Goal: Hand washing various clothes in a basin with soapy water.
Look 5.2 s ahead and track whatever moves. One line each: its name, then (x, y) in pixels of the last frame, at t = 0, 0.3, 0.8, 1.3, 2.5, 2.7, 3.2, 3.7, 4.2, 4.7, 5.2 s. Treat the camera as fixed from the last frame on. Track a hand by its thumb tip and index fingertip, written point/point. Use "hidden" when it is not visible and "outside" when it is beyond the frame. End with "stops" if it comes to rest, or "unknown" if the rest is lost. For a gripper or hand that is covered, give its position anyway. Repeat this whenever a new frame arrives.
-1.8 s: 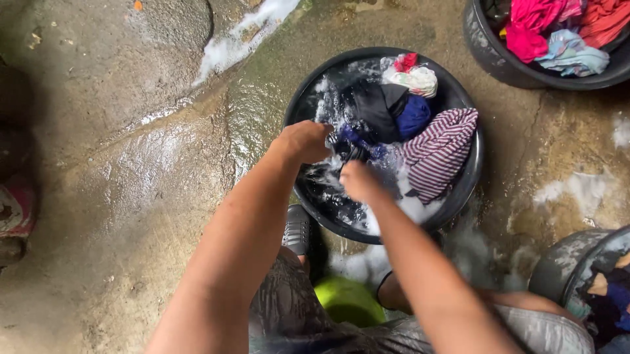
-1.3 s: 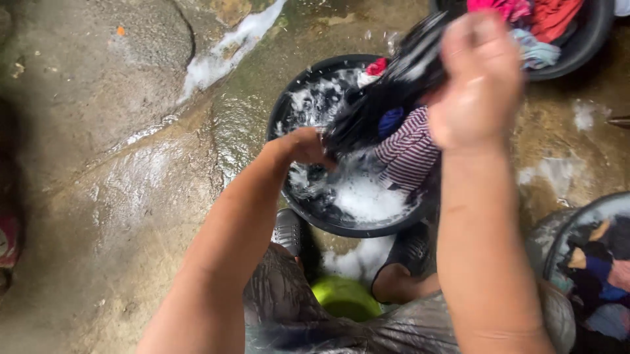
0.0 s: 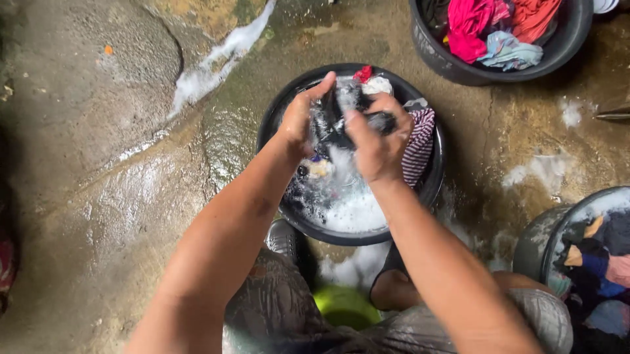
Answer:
black garment: (349, 113) (323, 167) (326, 154) (397, 125) outside outside hidden hidden hidden hidden hidden
charcoal black garment: (342, 116) (342, 116) (342, 116) (342, 116) (342, 116) (335, 125) (322, 111) (357, 166) (322, 205) (375, 127) (356, 133)
left hand: (332, 74)/(351, 92) (364, 146)/(365, 148) (340, 116)/(340, 125) (342, 136)/(310, 116) (319, 146)/(302, 134) (319, 152)/(305, 135) (314, 153)/(301, 128) (301, 158)/(301, 161) (311, 223)/(308, 210) (350, 147)/(348, 129) (367, 130)/(353, 104)
right hand: (367, 106)/(384, 103) (299, 199)/(315, 196) (309, 175)/(325, 159) (423, 116)/(408, 114) (326, 172)/(326, 170) (331, 184)/(327, 161) (332, 116)/(334, 116) (378, 141)/(396, 124) (340, 215)/(328, 206) (425, 107)/(430, 111) (384, 120)/(359, 113)

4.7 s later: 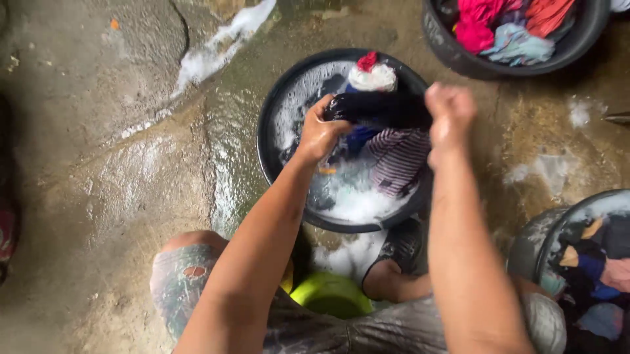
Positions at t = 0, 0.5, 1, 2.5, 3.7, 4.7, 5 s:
charcoal black garment: (379, 108) (358, 110) (344, 131) outside stops
yellow and black garment: hidden hidden hidden (310, 160) (338, 108) (353, 133) (347, 144)
left hand: (352, 127)/(351, 109) (368, 105)/(355, 78) (378, 78)/(378, 102) (302, 140)/(293, 128) (326, 177)/(341, 153) (374, 88)/(376, 74) (365, 104)/(358, 94)
right hand: (432, 88)/(437, 94) (388, 100)/(363, 91) (315, 154)/(343, 139) (313, 196)/(300, 180) (340, 112)/(341, 114) (335, 135)/(340, 130) (331, 155)/(341, 128)

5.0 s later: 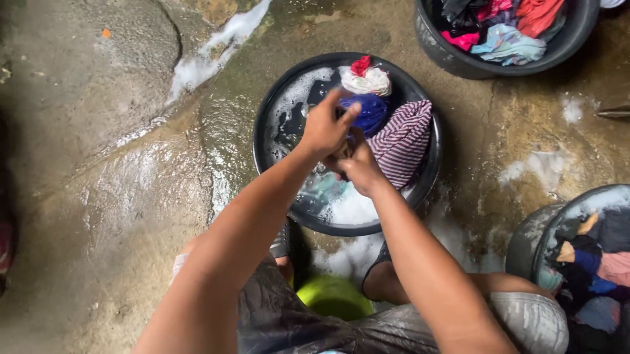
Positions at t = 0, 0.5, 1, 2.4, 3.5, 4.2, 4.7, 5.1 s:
yellow and black garment: (345, 149) (509, 10) (504, 25) stops
small black garment with orange patch: hidden hidden (295, 176) (354, 120) (514, 4) stops
dark olive green garment: (303, 125) (303, 125) (303, 124) (322, 172) (329, 171) (377, 116) (304, 179) (413, 87)
left hand: (362, 110)/(354, 99) (334, 133)/(310, 115) (318, 134)/(303, 129) (355, 89)/(357, 83) (330, 163)/(319, 159) (350, 89)/(347, 68) (310, 170)/(305, 128) (341, 136)/(338, 125)
right hand: (329, 160)/(338, 133) (484, 42)/(486, 72) (302, 200)/(295, 179) (344, 129)/(344, 108) (350, 159)/(347, 161) (460, 56)/(437, 34) (322, 186)/(323, 184) (479, 75)/(482, 52)

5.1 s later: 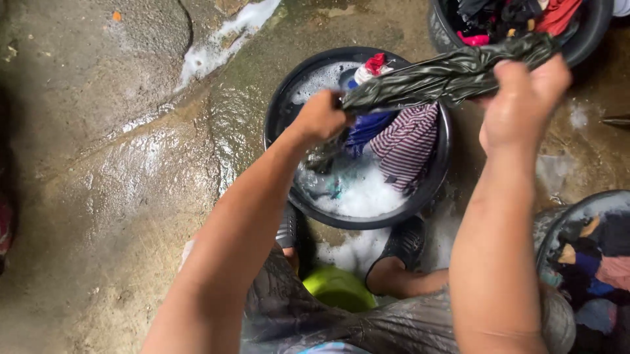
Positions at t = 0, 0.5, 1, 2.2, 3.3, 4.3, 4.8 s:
dark olive green garment: (433, 79) (360, 106) (365, 93) (360, 126) outside stops
royal blue garment: (368, 130) (368, 130) (368, 130) (368, 130) (350, 125) (339, 146) (343, 133)
left hand: (355, 127)/(351, 116) (347, 65)/(337, 64) (372, 72)/(350, 51) (360, 83)/(373, 117) (329, 137)/(328, 106) (334, 128)/(340, 114) (302, 101)/(293, 89)
right hand: (500, 68)/(504, 46) (389, 94)/(362, 80) (397, 83)/(369, 72) (345, 143)/(375, 110) (369, 126)/(363, 125) (367, 134)/(376, 131) (384, 125)/(373, 117)

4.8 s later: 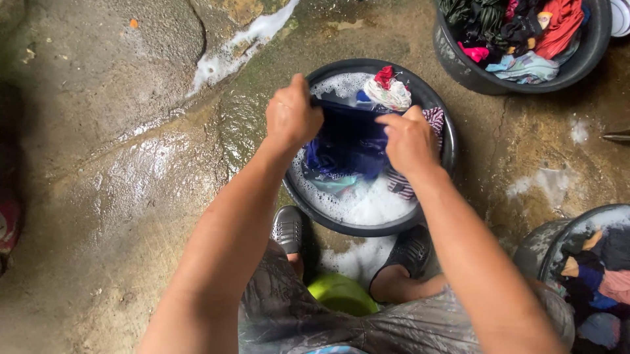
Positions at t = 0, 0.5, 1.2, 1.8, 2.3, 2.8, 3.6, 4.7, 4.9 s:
royal blue garment: (349, 138) (322, 160) (343, 117) (358, 113) (326, 182) (345, 132) (431, 105) (419, 113) (390, 149)
left hand: (311, 107)/(303, 94) (305, 157)/(302, 159) (292, 124)/(299, 108) (280, 78)/(283, 50) (313, 199)/(310, 184) (320, 122)/(333, 102) (400, 107)/(390, 93) (374, 63)/(391, 82) (392, 96)/(402, 123)
right hand: (389, 132)/(378, 124) (342, 177)/(338, 143) (393, 125)/(382, 85) (456, 121)/(412, 110) (336, 202)/(335, 172) (372, 154)/(375, 112) (484, 134)/(454, 131) (446, 103)/(444, 88) (372, 165)/(379, 140)

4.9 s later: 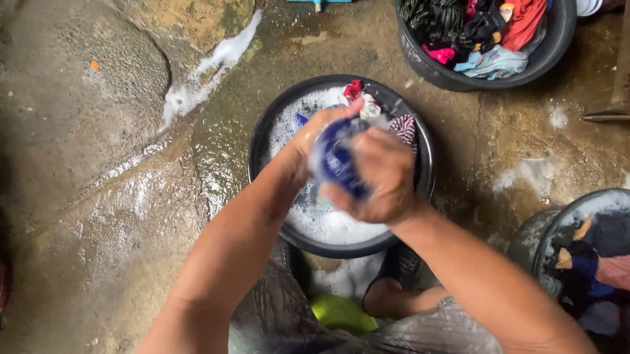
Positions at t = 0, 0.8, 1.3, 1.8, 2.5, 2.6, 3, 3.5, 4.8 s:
royal blue garment: (342, 155) (314, 190) (434, 105) (484, 20) stops
white printed garment with red cuffs: (362, 101) (362, 101) (362, 101) (353, 110) (363, 116) (345, 120) (315, 195) (342, 163) (340, 116)
left hand: (353, 92)/(368, 117) (354, 157)/(349, 149) (345, 121)/(331, 121) (328, 140)/(307, 130) (302, 126)/(298, 129) (299, 130)/(293, 132) (309, 218)/(304, 192) (307, 184)/(304, 177) (339, 84)/(329, 78)
right hand: (333, 171)/(339, 143) (312, 206)/(315, 202) (488, 101)/(456, 83) (349, 134)/(357, 118) (393, 78)/(396, 77) (367, 114)/(374, 106) (330, 210)/(322, 195) (356, 143)/(358, 144) (374, 95)/(345, 86)

